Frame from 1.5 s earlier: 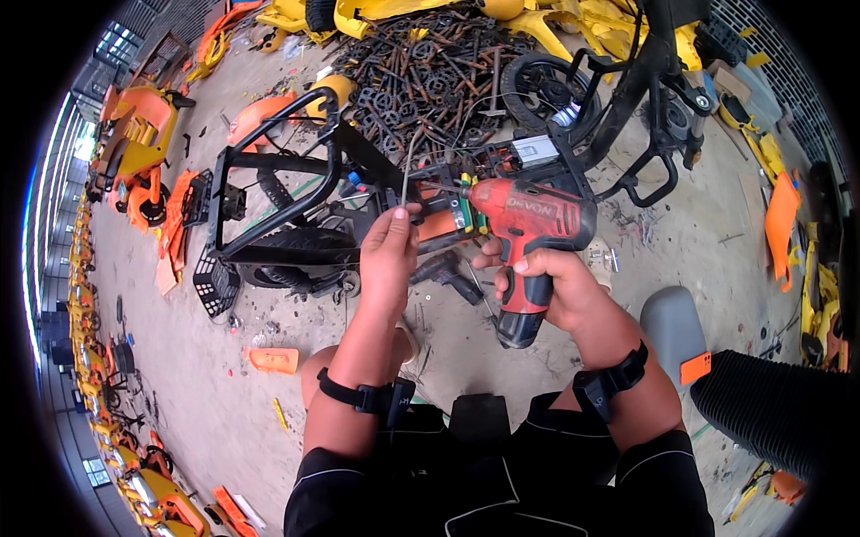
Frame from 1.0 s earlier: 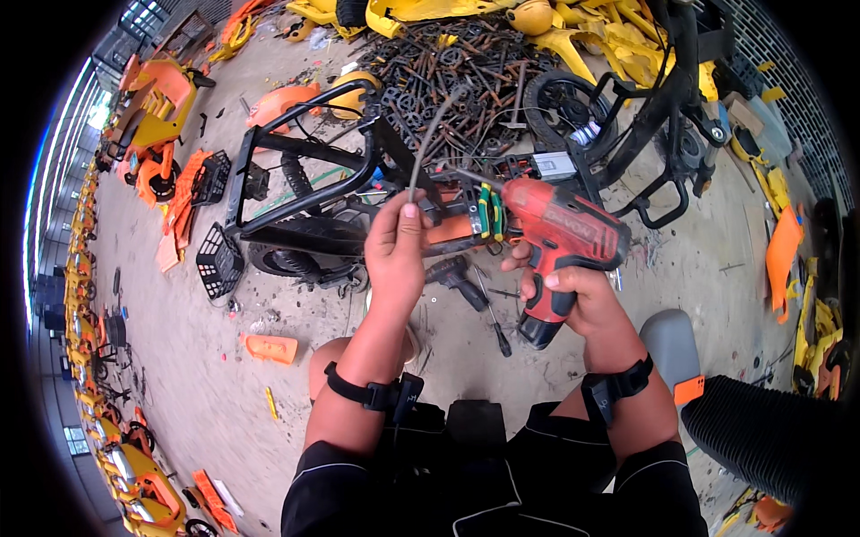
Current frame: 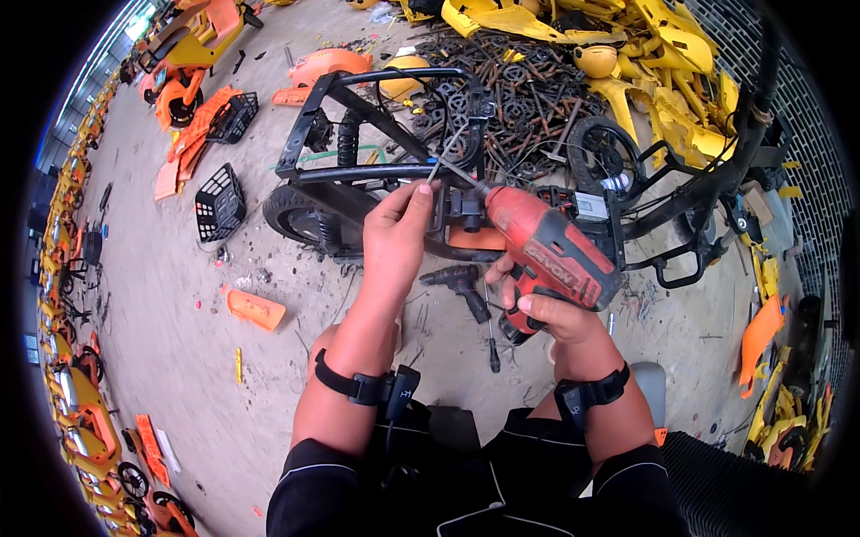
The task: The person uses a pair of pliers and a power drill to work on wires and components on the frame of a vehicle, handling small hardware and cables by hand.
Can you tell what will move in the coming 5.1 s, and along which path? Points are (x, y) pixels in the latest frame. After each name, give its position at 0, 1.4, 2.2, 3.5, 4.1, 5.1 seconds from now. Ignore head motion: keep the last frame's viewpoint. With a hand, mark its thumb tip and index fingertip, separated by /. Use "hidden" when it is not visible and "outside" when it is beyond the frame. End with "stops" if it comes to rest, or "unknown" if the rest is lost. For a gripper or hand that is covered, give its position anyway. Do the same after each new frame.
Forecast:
red cordless impact drill: (548, 255) (539, 259) (532, 259) (548, 256) (564, 266) (606, 298)
thin bent metal rod: (442, 156) (422, 172) (423, 169) (439, 150) (448, 146) (486, 194)
left hand: (426, 186)/(436, 186) (407, 182)/(418, 185) (405, 182)/(417, 183) (418, 193)/(428, 192) (431, 199)/(425, 171) (474, 249)/(493, 193)
right hand: (524, 301)/(511, 252) (508, 306)/(502, 267) (503, 304)/(497, 266) (532, 309)/(506, 261) (561, 325)/(523, 285) (618, 360)/(568, 315)

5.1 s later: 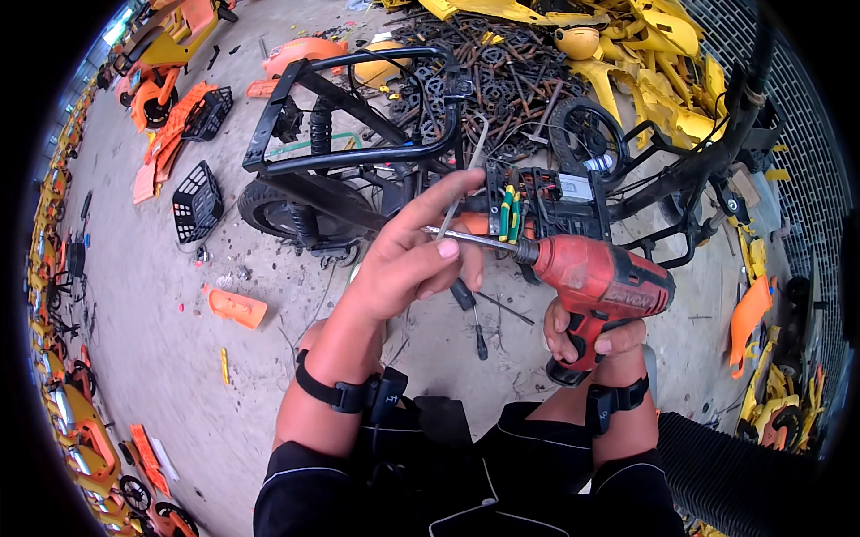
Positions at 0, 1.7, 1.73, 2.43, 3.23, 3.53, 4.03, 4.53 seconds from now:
thin bent metal rod: (466, 177) (452, 190) (452, 190) (450, 187) (444, 184) stops
left hand: (454, 237)/(474, 176) (449, 193)/(452, 212) (448, 194)/(451, 211) (446, 197)/(458, 199) (440, 194)/(455, 197) (438, 192)/(453, 198) (440, 192)/(453, 196) (441, 198)/(447, 200)
right hand: (613, 351)/(558, 304) (593, 348)/(559, 310) (593, 348)/(559, 310) (592, 350)/(557, 311) (587, 356)/(557, 315) (584, 351)/(554, 312) stops

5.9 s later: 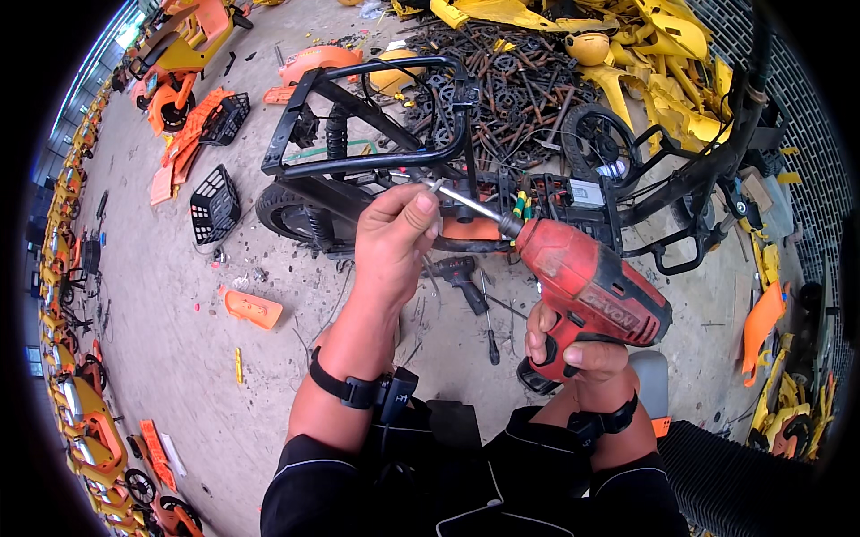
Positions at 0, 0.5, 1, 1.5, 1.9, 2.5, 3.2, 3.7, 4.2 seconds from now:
thin bent metal rod: (435, 187) (444, 188) (433, 190) (483, 228) (482, 222) (489, 227) (491, 223) (470, 210) (475, 214)
left hand: (425, 191)/(436, 195) (449, 203)/(461, 204) (429, 198)/(444, 200) (482, 232)/(487, 227) (474, 228)/(483, 223) (480, 237)/(492, 228) (489, 242)/(497, 227) (465, 222)/(475, 212) (463, 222)/(473, 213)
right hand: (576, 360)/(546, 317) (565, 356)/(540, 315) (560, 362)/(535, 322) (555, 353)/(532, 313) (557, 355)/(532, 316) (560, 354)/(535, 311) stops

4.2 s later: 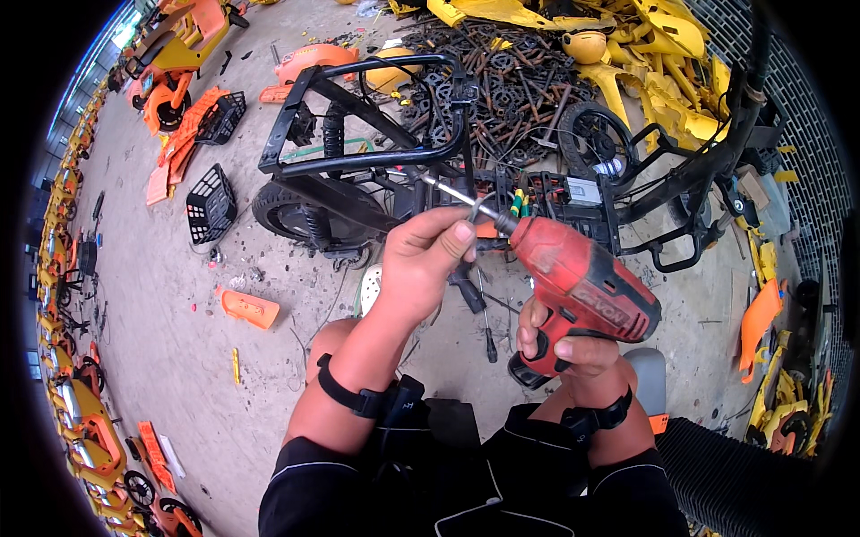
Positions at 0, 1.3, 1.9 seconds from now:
thin bent metal rod: (474, 212) (436, 185) (431, 182)
left hand: (463, 220)/(473, 211) (436, 199)/(447, 192) (425, 193)/(437, 183)

